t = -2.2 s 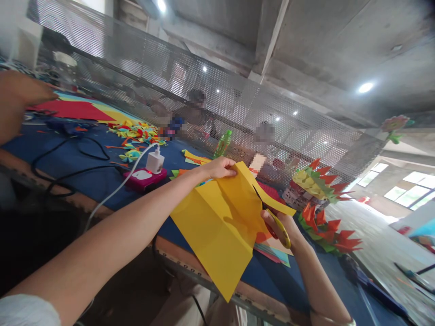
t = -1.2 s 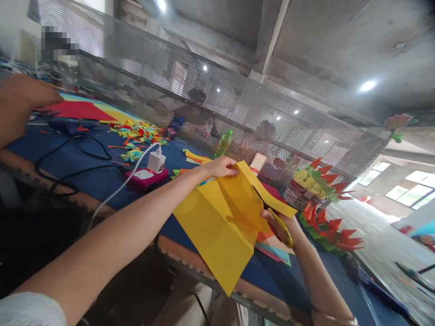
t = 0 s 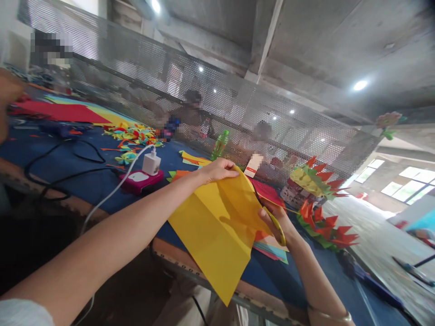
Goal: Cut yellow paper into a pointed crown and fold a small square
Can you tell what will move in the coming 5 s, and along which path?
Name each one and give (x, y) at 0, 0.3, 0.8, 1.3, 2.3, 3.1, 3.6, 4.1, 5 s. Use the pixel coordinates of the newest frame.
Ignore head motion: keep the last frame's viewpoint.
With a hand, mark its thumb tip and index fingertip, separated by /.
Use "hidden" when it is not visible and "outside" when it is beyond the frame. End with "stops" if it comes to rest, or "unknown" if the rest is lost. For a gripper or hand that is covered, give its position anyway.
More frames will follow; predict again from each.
yellow paper sheet: (217, 230) (219, 232) (221, 230) (222, 232) (222, 230) (221, 230) (222, 230) (226, 232) (226, 234)
left hand: (241, 176)/(239, 177) (243, 175)/(241, 177) (243, 176)/(238, 178) (245, 175)/(239, 177) (249, 175)/(245, 178) (249, 176)/(245, 179) (248, 175)/(243, 179) (252, 179)/(245, 184) (252, 182)/(247, 186)
right hand: (257, 208)/(250, 205) (259, 207)/(249, 198) (257, 208)/(249, 195) (262, 206)/(250, 197) (262, 206)/(255, 191) (258, 207)/(252, 203) (256, 210)/(252, 202) unknown

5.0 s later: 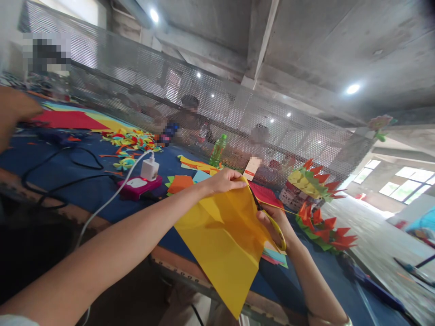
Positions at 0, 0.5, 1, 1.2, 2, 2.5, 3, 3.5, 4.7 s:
yellow paper sheet: (225, 239) (224, 239) (224, 238) (225, 239) (228, 241) (228, 241) (229, 241) (232, 247) (232, 246)
left hand: (250, 186)/(245, 190) (250, 185)/(246, 190) (250, 185)/(244, 190) (251, 187)/(246, 190) (254, 191)/(250, 193) (253, 190)/(249, 193) (253, 189)/(248, 194) (253, 193)/(248, 199) (254, 189)/(246, 198)
right hand: (256, 212)/(254, 218) (255, 212)/(255, 217) (253, 213)/(258, 220) (252, 214)/(260, 220) (253, 212)/(264, 221) (252, 212)/(256, 218) stops

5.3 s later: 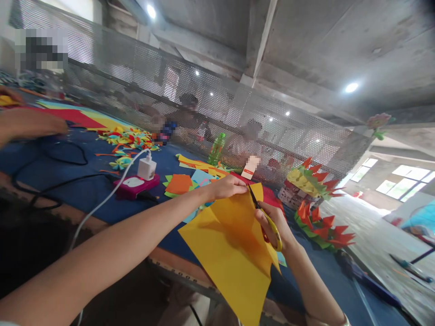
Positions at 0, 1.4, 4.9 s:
right hand: (252, 210)/(259, 219) (258, 200)/(264, 216) unknown

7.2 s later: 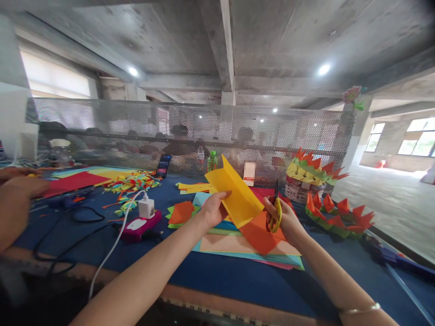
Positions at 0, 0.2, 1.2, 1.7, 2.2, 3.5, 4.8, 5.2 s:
yellow paper sheet: (235, 193) (232, 193) (232, 193) (225, 207) (229, 199) (231, 181) (217, 174) (220, 175)
scissors with yellow and red handles: (275, 208) (275, 208) (266, 217) (264, 219) (268, 214) (270, 211) (257, 220) (257, 219)
left hand: (232, 193)/(236, 189) (229, 191)/(233, 186) (233, 192)/(238, 189) (213, 176)/(214, 165) unknown
right hand: (263, 199)/(268, 204) (266, 199)/(264, 201) (251, 214)/(254, 213) (251, 225)/(253, 220) (254, 219)/(258, 215) (259, 204)/(256, 210) (257, 211)/(249, 226) (257, 210)/(249, 226)

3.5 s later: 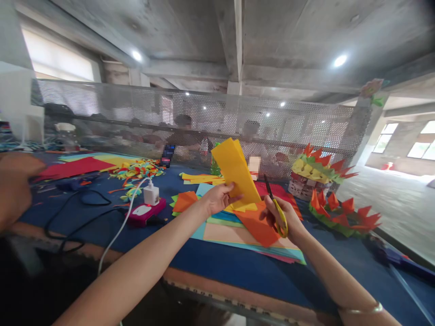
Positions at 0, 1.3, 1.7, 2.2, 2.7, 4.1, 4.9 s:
yellow paper sheet: (236, 174) (222, 166) (225, 167) (231, 170) stops
scissors with yellow and red handles: (275, 206) (262, 213) (263, 212) stops
left hand: (234, 186)/(238, 181) (222, 176)/(225, 170) (224, 177)/(228, 172) (228, 179)/(232, 175) (231, 179)/(235, 178) stops
right hand: (264, 198)/(260, 204) (263, 204)/(253, 219) (263, 204)/(253, 219) (261, 206)/(251, 218) (262, 204)/(251, 216) (265, 203)/(254, 203) (262, 203)/(254, 199)

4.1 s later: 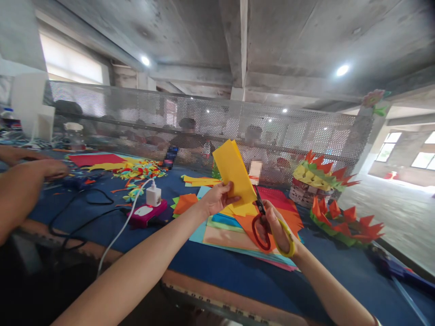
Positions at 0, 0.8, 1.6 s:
yellow paper sheet: (235, 174) (235, 176) (233, 185)
left hand: (234, 184)/(235, 182) (236, 183)/(238, 183) (226, 178)/(225, 179)

